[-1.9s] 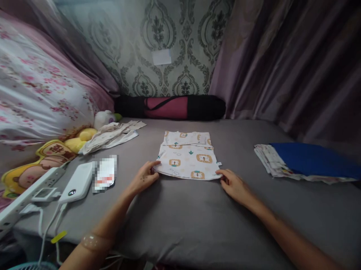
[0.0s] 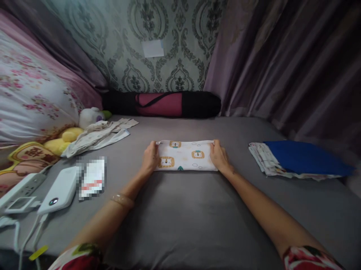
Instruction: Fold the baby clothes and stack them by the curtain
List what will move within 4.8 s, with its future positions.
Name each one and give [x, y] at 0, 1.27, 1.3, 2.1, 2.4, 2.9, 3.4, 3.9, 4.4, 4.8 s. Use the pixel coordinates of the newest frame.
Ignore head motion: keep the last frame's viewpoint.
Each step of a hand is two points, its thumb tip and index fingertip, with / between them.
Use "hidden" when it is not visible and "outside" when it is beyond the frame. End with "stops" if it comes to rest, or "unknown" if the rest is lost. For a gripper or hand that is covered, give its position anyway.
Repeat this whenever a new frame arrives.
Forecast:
left hand: [157, 147]/[159, 147] [155, 159]/[152, 162] [155, 161]/[152, 165] [156, 165]/[150, 172] [151, 162]/[147, 170] [158, 144]/[157, 148] [157, 145]/[156, 147] [184, 154]/[183, 148] [184, 160]/[183, 147] [184, 160]/[181, 146]
right hand: [212, 145]/[212, 143] [216, 158]/[215, 159] [216, 160]/[215, 160] [214, 162]/[213, 159] [218, 159]/[216, 157] [210, 146]/[211, 144] [210, 146]/[211, 142] [187, 154]/[185, 145] stops

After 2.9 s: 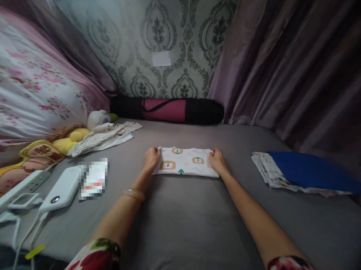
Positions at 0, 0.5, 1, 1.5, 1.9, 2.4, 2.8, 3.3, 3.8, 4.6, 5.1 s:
left hand: [160, 148]/[159, 152] [159, 149]/[158, 151] [186, 160]/[185, 154] [185, 166]/[185, 153] [186, 165]/[183, 152] [180, 159]/[181, 150] [186, 160]/[185, 151] [183, 158]/[180, 150] [177, 156]/[171, 149] [163, 156]/[162, 150] [159, 157]/[160, 151]
right hand: [212, 153]/[213, 151] [213, 153]/[213, 149] [189, 160]/[187, 151] [188, 163]/[185, 152] [188, 161]/[185, 153] [183, 161]/[182, 151] [188, 160]/[187, 150] [189, 160]/[191, 150] [194, 158]/[198, 150] [189, 157]/[193, 149] [170, 157]/[173, 147]

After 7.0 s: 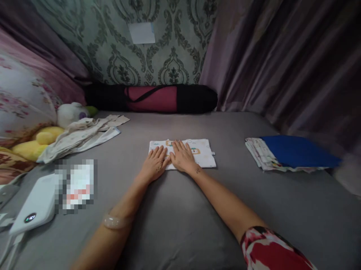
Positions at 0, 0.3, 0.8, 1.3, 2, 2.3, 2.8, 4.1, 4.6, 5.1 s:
white lion-print baby shirt: [180, 154] [180, 154] [180, 154] [180, 154] [181, 155] [183, 152] [196, 147] [190, 159] stops
left hand: [169, 160]/[167, 150] [171, 155]/[169, 150] [177, 153]/[173, 143] [171, 151]/[168, 143] [161, 145]/[160, 144] [160, 139]/[161, 138] [166, 146]/[168, 146] [186, 157]/[184, 147] [184, 156]/[176, 146] [176, 152]/[170, 144]
right hand: [170, 153]/[172, 143] [182, 149]/[184, 140] [189, 151]/[189, 142] [193, 149]/[193, 141] [201, 143]/[198, 141] [207, 138]/[204, 138] [225, 147]/[219, 145] [189, 157]/[186, 148] [194, 156]/[195, 147] [201, 152]/[202, 144]

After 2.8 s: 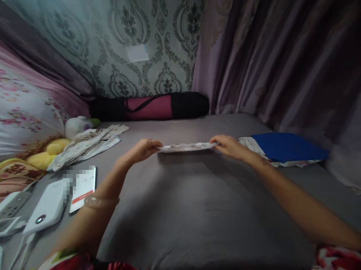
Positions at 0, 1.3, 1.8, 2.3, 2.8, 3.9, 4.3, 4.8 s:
white lion-print baby shirt: [187, 148] [185, 160] stops
left hand: [160, 148]/[163, 149] [181, 158]/[179, 150] [179, 158]/[173, 149] [172, 154]/[166, 147] [169, 153]/[164, 149] [149, 145]/[153, 144] [150, 145]/[154, 145] [176, 157]/[176, 149]
right hand: [215, 146]/[210, 145] [184, 158]/[182, 150] [189, 157]/[190, 148] [196, 153]/[197, 145] [199, 150]/[201, 144] [171, 158]/[173, 151] [152, 161]/[154, 151] [179, 158]/[179, 150]

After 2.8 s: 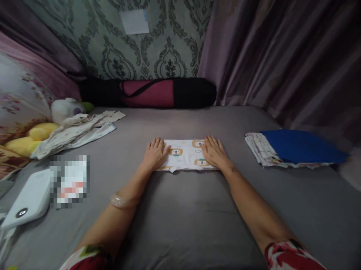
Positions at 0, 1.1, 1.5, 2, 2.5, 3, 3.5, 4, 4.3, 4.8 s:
white lion-print baby shirt: [186, 154] [186, 155] [187, 155] [184, 155] [184, 155] [184, 155] [184, 155] [185, 155] [183, 157] [195, 149]
left hand: [169, 146]/[163, 140] [147, 136]/[152, 135] [148, 136]/[153, 136] [176, 150]/[176, 142] [176, 152]/[171, 142] [171, 149]/[164, 142] [155, 145]/[150, 146] [158, 153]/[152, 158] [162, 149]/[155, 155] unknown
right hand: [202, 145]/[205, 137] [170, 152]/[174, 143] [150, 153]/[153, 143] [180, 152]/[180, 143] [190, 150]/[193, 141] [202, 149]/[206, 141] [222, 149]/[221, 153] [215, 154]/[218, 159] [214, 154]/[216, 156] [227, 147]/[229, 149]

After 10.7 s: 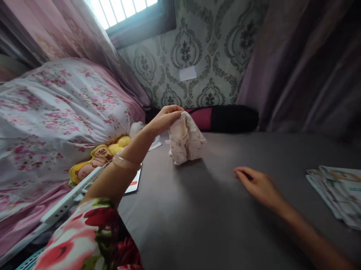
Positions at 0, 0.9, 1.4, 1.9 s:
cream patterned baby garment: [186, 140] [241, 166] [239, 183] [240, 177]
left hand: [184, 114]/[185, 115] [224, 147]/[226, 141] [244, 164]/[243, 164] [230, 155]/[228, 164]
right hand: [238, 174]/[233, 173] [292, 154]/[288, 157] [246, 165]/[239, 163] [258, 158]/[256, 161]

